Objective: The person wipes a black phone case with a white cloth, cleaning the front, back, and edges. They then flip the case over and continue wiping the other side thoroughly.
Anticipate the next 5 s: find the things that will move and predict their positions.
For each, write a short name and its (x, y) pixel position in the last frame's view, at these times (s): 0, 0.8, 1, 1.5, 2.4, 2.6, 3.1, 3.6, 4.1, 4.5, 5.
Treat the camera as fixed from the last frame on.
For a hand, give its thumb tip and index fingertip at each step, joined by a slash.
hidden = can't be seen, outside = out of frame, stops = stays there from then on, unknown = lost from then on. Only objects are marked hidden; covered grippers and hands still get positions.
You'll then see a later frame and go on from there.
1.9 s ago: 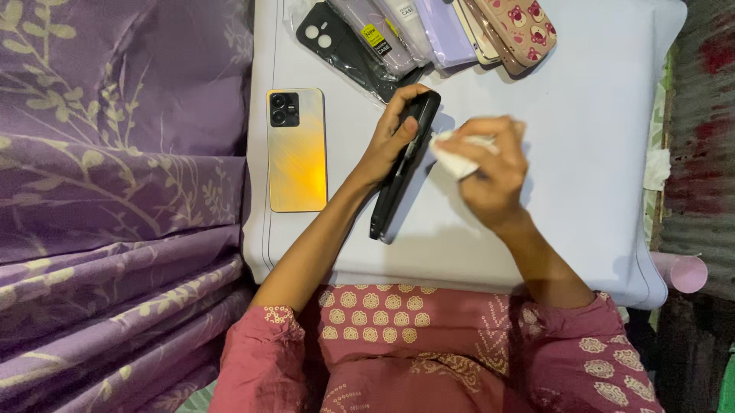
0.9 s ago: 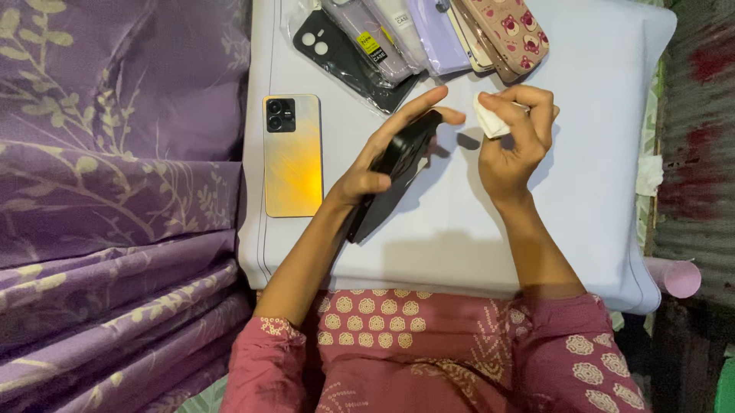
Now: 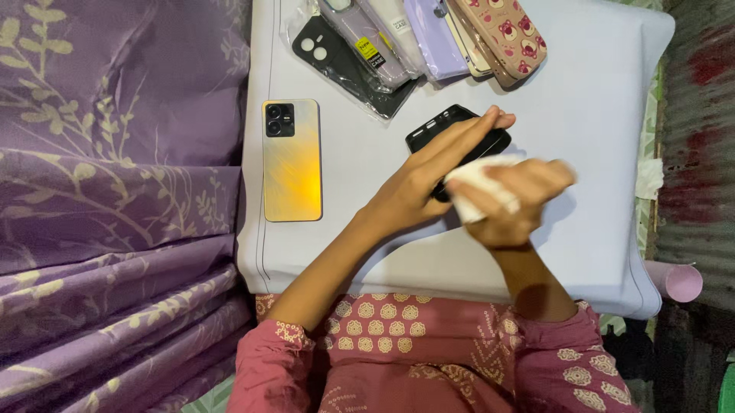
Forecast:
black phone case: (459, 147) (453, 156) (463, 131) (463, 125) (466, 124) (467, 130) (465, 128) (458, 117) (456, 119) (456, 148) (456, 147)
white cloth: (480, 189) (530, 136) (523, 138) (428, 164) (456, 144) (509, 111) (499, 114) (462, 129) (461, 124) (441, 140) (414, 157)
left hand: (481, 192)/(488, 114) (431, 175)/(431, 155) (427, 174)/(410, 161) (417, 166)/(437, 130) (414, 168)/(438, 133) (412, 168)/(443, 134) (413, 167)/(439, 135) (416, 158)/(431, 126) (421, 156)/(425, 126) (422, 172)/(424, 142) (419, 174)/(424, 140)
right hand: (452, 186)/(451, 186) (524, 127)/(526, 119) (517, 129)/(517, 121) (436, 169)/(417, 150) (472, 147)/(449, 127) (513, 124)/(494, 102) (505, 124)/(487, 103) (468, 133)/(454, 111) (465, 123)/(460, 109) (451, 148)/(434, 133) (432, 161)/(409, 151)

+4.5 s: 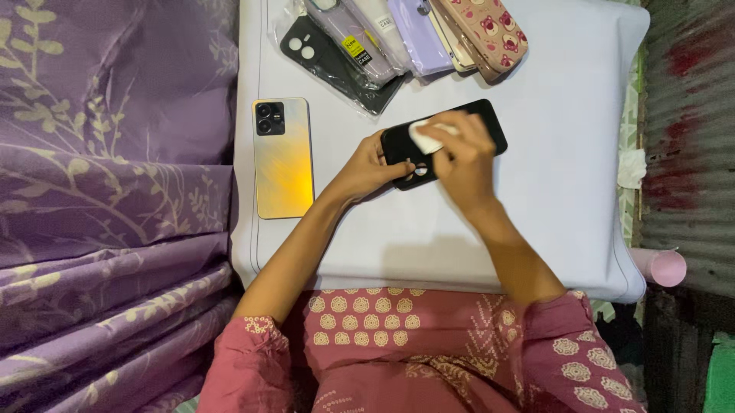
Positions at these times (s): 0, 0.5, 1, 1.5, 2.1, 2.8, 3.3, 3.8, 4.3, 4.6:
white cloth: (428, 135) (403, 153) (404, 153) (405, 152) (466, 114) (449, 163) (450, 167) (439, 140) (429, 127) (453, 114)
right hand: (439, 144)/(422, 129) (420, 156)/(398, 147) (416, 157)/(398, 152) (415, 154)/(397, 149) (472, 126)/(447, 106) (463, 168)/(438, 161) (463, 168)/(440, 164) (452, 147)/(434, 132) (440, 130)/(422, 115) (463, 117)/(445, 97)

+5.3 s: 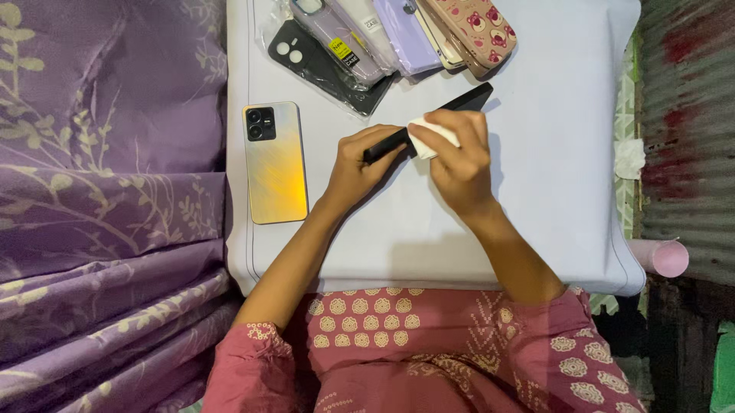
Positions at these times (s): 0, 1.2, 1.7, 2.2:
black phone case: (430, 123) (431, 125) (441, 121) (459, 134)
white cloth: (430, 139) (492, 101) (530, 101) (538, 131)
left hand: (401, 148)/(404, 132) (403, 151)/(407, 133) (408, 153)/(415, 134) (454, 150)/(458, 130)
right hand: (442, 149)/(415, 126) (492, 105)/(479, 89) (524, 99)/(535, 79) (528, 131)/(533, 104)

